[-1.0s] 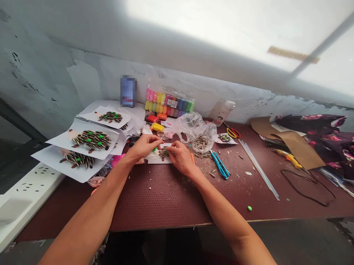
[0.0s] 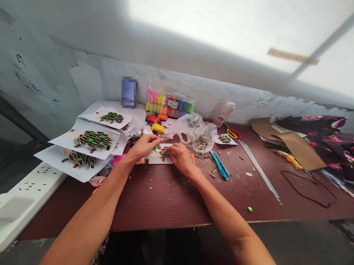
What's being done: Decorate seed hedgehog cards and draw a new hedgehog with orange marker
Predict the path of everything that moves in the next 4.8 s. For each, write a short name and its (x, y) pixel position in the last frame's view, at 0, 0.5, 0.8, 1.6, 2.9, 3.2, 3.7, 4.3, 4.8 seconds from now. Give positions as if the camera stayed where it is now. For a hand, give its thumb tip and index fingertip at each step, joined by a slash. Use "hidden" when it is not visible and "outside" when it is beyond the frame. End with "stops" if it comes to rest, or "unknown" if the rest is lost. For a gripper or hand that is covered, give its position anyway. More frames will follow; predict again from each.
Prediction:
green clay in clear plastic wrapper: (155, 149) (156, 150) (156, 151) (155, 159) (154, 162) (154, 163) (154, 163) (155, 160) (158, 139)
left hand: (164, 140)/(161, 147) (164, 141)/(162, 147) (165, 142)/(162, 147) (165, 151)/(167, 153) (164, 153)/(167, 154) (165, 153)/(168, 155) (164, 153)/(168, 155) (164, 150)/(167, 153) (163, 140)/(164, 132)
right hand: (169, 151)/(164, 152) (168, 152)/(164, 154) (170, 151)/(166, 150) (171, 150)/(167, 148) (172, 149)/(168, 146) (172, 150)/(167, 147) (172, 150)/(168, 147) (172, 149)/(168, 147) (169, 146)/(169, 143)

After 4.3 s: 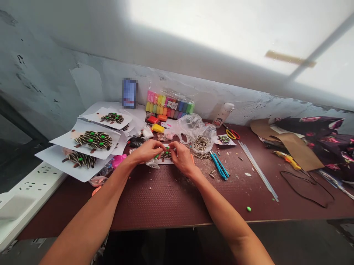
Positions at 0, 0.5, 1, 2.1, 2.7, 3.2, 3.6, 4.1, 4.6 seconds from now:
green clay in clear plastic wrapper: (154, 160) (158, 139) (161, 143) (165, 142) (167, 142) (167, 142) (165, 141) (155, 142) (156, 152)
left hand: (164, 150)/(167, 153) (163, 140)/(164, 132) (164, 141)/(162, 136) (169, 148)/(166, 144) (171, 146)/(167, 145) (173, 147)/(165, 145) (171, 143)/(164, 141) (161, 134)/(161, 142) (172, 142)/(166, 150)
right hand: (171, 149)/(168, 147) (169, 146)/(169, 144) (173, 144)/(176, 142) (172, 146)/(170, 148) (167, 146)/(169, 146) (167, 148)/(168, 148) (168, 144)/(172, 149) (176, 138)/(174, 141) (170, 144)/(167, 142)

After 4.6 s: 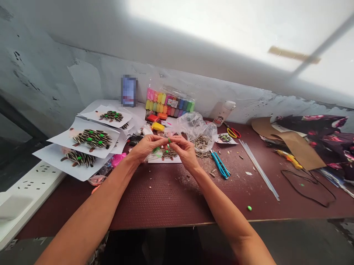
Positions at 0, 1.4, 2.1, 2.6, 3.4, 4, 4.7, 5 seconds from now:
green clay in clear plastic wrapper: (156, 151) (157, 154) (152, 157) (149, 168) (149, 169) (149, 168) (154, 149) (158, 137)
small green clay piece: (169, 141) (169, 144) (177, 140) (174, 146) (171, 148) stops
left hand: (172, 140)/(166, 149) (172, 141)/(166, 148) (163, 142)/(166, 142) (160, 157)/(165, 142) (160, 157)/(167, 144) (159, 157)/(166, 144) (162, 137)/(163, 139) (159, 139)/(163, 129)
right hand: (170, 143)/(167, 141) (167, 145)/(170, 144) (176, 142)/(176, 142) (177, 148)/(172, 147) (173, 148)/(169, 147) (173, 148)/(171, 149) (174, 144)/(172, 144) (168, 144)/(169, 151)

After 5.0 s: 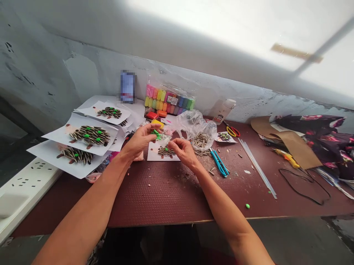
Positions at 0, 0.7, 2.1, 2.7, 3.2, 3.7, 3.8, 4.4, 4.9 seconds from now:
green clay in clear plastic wrapper: (158, 135) (165, 138) (165, 143) (166, 143) (166, 141) (155, 147) stops
left hand: (158, 137)/(162, 127) (167, 137)/(166, 136) (171, 148)/(166, 148) (171, 144)/(166, 145) (169, 138)/(165, 140) (159, 143)/(167, 138) (162, 141)/(167, 142) (169, 138)/(166, 143) (170, 135)/(160, 144)
right hand: (168, 142)/(169, 149) (171, 142)/(176, 142) (168, 147)/(168, 150) (167, 144)/(166, 145) (171, 140)/(172, 144) (174, 137)/(171, 139) (172, 138)/(171, 141) (173, 142)/(164, 140) (172, 142)/(176, 149)

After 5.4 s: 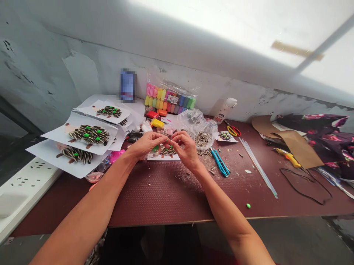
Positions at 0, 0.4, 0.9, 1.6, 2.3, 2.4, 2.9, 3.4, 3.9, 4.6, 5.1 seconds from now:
green clay in clear plastic wrapper: (155, 149) (156, 153) (155, 152) hidden hidden hidden hidden hidden hidden (151, 169) (152, 170)
small green clay piece: (169, 138) (170, 142) (170, 142) (173, 148) stops
left hand: (172, 138)/(169, 146) (174, 142)/(171, 152) (173, 142)/(170, 151) (153, 150)/(161, 141) (153, 150)/(160, 142) (154, 149)/(160, 142) (155, 149)/(160, 142) (155, 149)/(160, 143) (155, 149)/(161, 143) (164, 160)/(175, 153) (166, 161)/(176, 155)
right hand: (169, 140)/(172, 145) (167, 143)/(173, 146) (169, 142)/(170, 143) (176, 151)/(173, 151) stops

